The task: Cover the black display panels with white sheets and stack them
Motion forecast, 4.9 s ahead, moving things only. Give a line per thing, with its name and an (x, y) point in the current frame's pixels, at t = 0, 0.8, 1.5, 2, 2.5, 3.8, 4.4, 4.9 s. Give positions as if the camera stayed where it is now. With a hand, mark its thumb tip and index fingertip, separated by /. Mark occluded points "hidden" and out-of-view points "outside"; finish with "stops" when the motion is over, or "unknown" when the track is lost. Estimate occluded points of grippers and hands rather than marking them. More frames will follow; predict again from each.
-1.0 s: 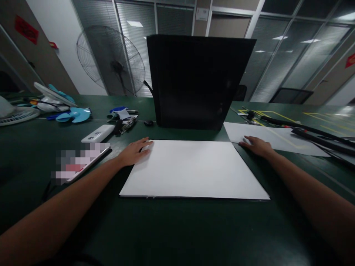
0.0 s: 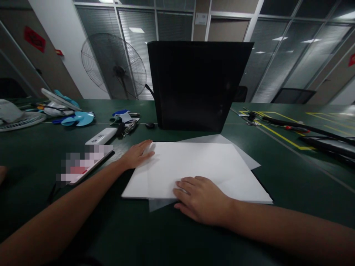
black display panel: (263, 189) (263, 189) (263, 189) (189, 190) (195, 170) (282, 142) hidden hidden
translucent white sheet: (200, 168) (190, 169) (192, 170) (193, 166) (195, 155) (249, 135) (266, 141) (279, 145)
left hand: (154, 152)/(153, 142) (152, 149)/(151, 142) (150, 150)/(153, 144) (147, 144)/(151, 144) (150, 152)/(157, 146) (154, 151)/(155, 140) stops
right hand: (176, 209)/(175, 195) (194, 203)/(188, 177) (196, 205)/(187, 177) (210, 202)/(202, 193) (219, 178)/(213, 171) (340, 136)/(335, 140) unknown

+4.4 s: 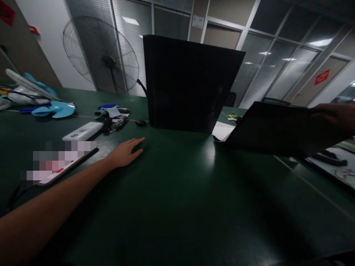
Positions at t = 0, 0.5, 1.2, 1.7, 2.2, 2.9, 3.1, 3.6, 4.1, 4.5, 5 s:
black display panel: hidden hidden (158, 185) (162, 177) (170, 167) (172, 163) stops
translucent white sheet: (247, 142) (262, 148) hidden hidden hidden hidden hidden (248, 146) (251, 152) (227, 166) (180, 169)
left hand: (143, 150)/(144, 138) (143, 150)/(142, 138) (124, 133)/(132, 136) (142, 149)/(136, 143) (151, 155)/(146, 141) (142, 151)/(141, 140) (139, 149)/(138, 141) unknown

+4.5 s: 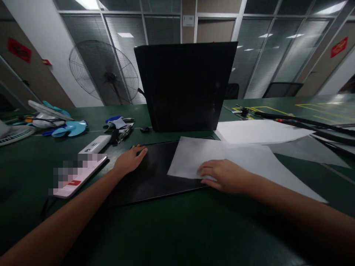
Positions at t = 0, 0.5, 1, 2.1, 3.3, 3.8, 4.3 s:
opaque white sheet: (258, 132) (258, 132) (258, 132) (258, 132) (258, 132) (261, 131) (260, 160)
translucent white sheet: hidden hidden (248, 137) (210, 169) (181, 166) stops
translucent white sheet: (233, 163) (187, 170) (182, 167) (182, 167) hidden hidden hidden
left hand: (147, 149)/(145, 147) (148, 157)/(153, 148) (140, 151)/(146, 148) (145, 149)/(145, 148) (146, 155)/(144, 146) (145, 155)/(144, 146) (148, 153)/(148, 148)
right hand: (206, 181)/(201, 176) (217, 152)/(209, 142) (243, 141)/(241, 141) (202, 171)/(206, 168) (217, 154)/(211, 142) (236, 142)/(234, 139) (214, 163)/(215, 163)

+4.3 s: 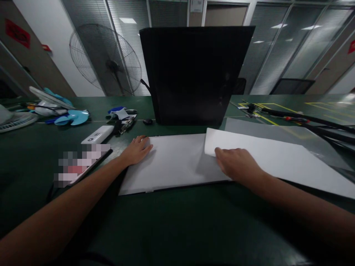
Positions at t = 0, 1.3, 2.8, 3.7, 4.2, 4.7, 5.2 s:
black display panel: (186, 187) hidden hidden hidden hidden hidden (191, 165)
opaque white sheet: (272, 157) (187, 160) (186, 161) (186, 161) (186, 161) (186, 161) (191, 149)
clear glossy sheet: (283, 134) (292, 142) (216, 161) (192, 162) (187, 161) (187, 161) (192, 149)
left hand: (152, 145)/(151, 140) (146, 146)/(146, 135) (151, 143)/(148, 140) (144, 147)/(147, 138) (148, 146)/(147, 138) (150, 146)/(147, 139) (144, 147)/(149, 141)
right hand: (220, 158)/(220, 158) (236, 139)/(235, 131) (194, 186)/(193, 163) (203, 170)/(204, 153) (201, 187)/(199, 156) (205, 188)/(199, 177) (224, 168)/(217, 162)

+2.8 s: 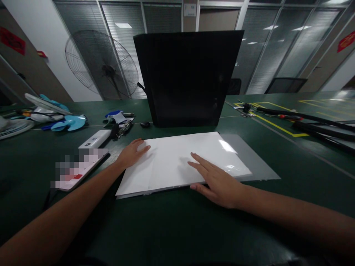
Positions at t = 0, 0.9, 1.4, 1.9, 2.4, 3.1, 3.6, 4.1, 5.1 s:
black display panel: hidden hidden hidden hidden (188, 166) (191, 150) hidden hidden hidden
opaque white sheet: (183, 160) (183, 160) (183, 160) (183, 160) (187, 150) (191, 141) hidden hidden hidden
clear glossy sheet: (211, 160) (188, 162) (184, 162) (184, 162) (188, 150) (192, 141) hidden hidden hidden
left hand: (149, 146)/(145, 142) (142, 150)/(144, 140) (146, 149)/(145, 141) (147, 148)/(145, 141) (141, 150)/(146, 143) (146, 152)/(148, 141) (149, 149)/(146, 138) stops
right hand: (191, 187)/(190, 164) (200, 170)/(201, 153) (198, 187)/(196, 157) (202, 188)/(196, 178) (219, 167)/(212, 162) (228, 145)/(224, 141) unknown

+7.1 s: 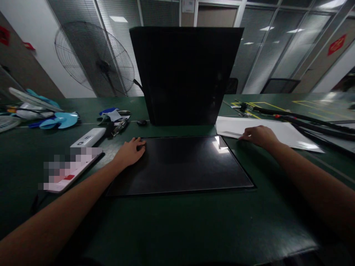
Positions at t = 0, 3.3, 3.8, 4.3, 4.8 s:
clear glossy sheet: (272, 134) (186, 165) stops

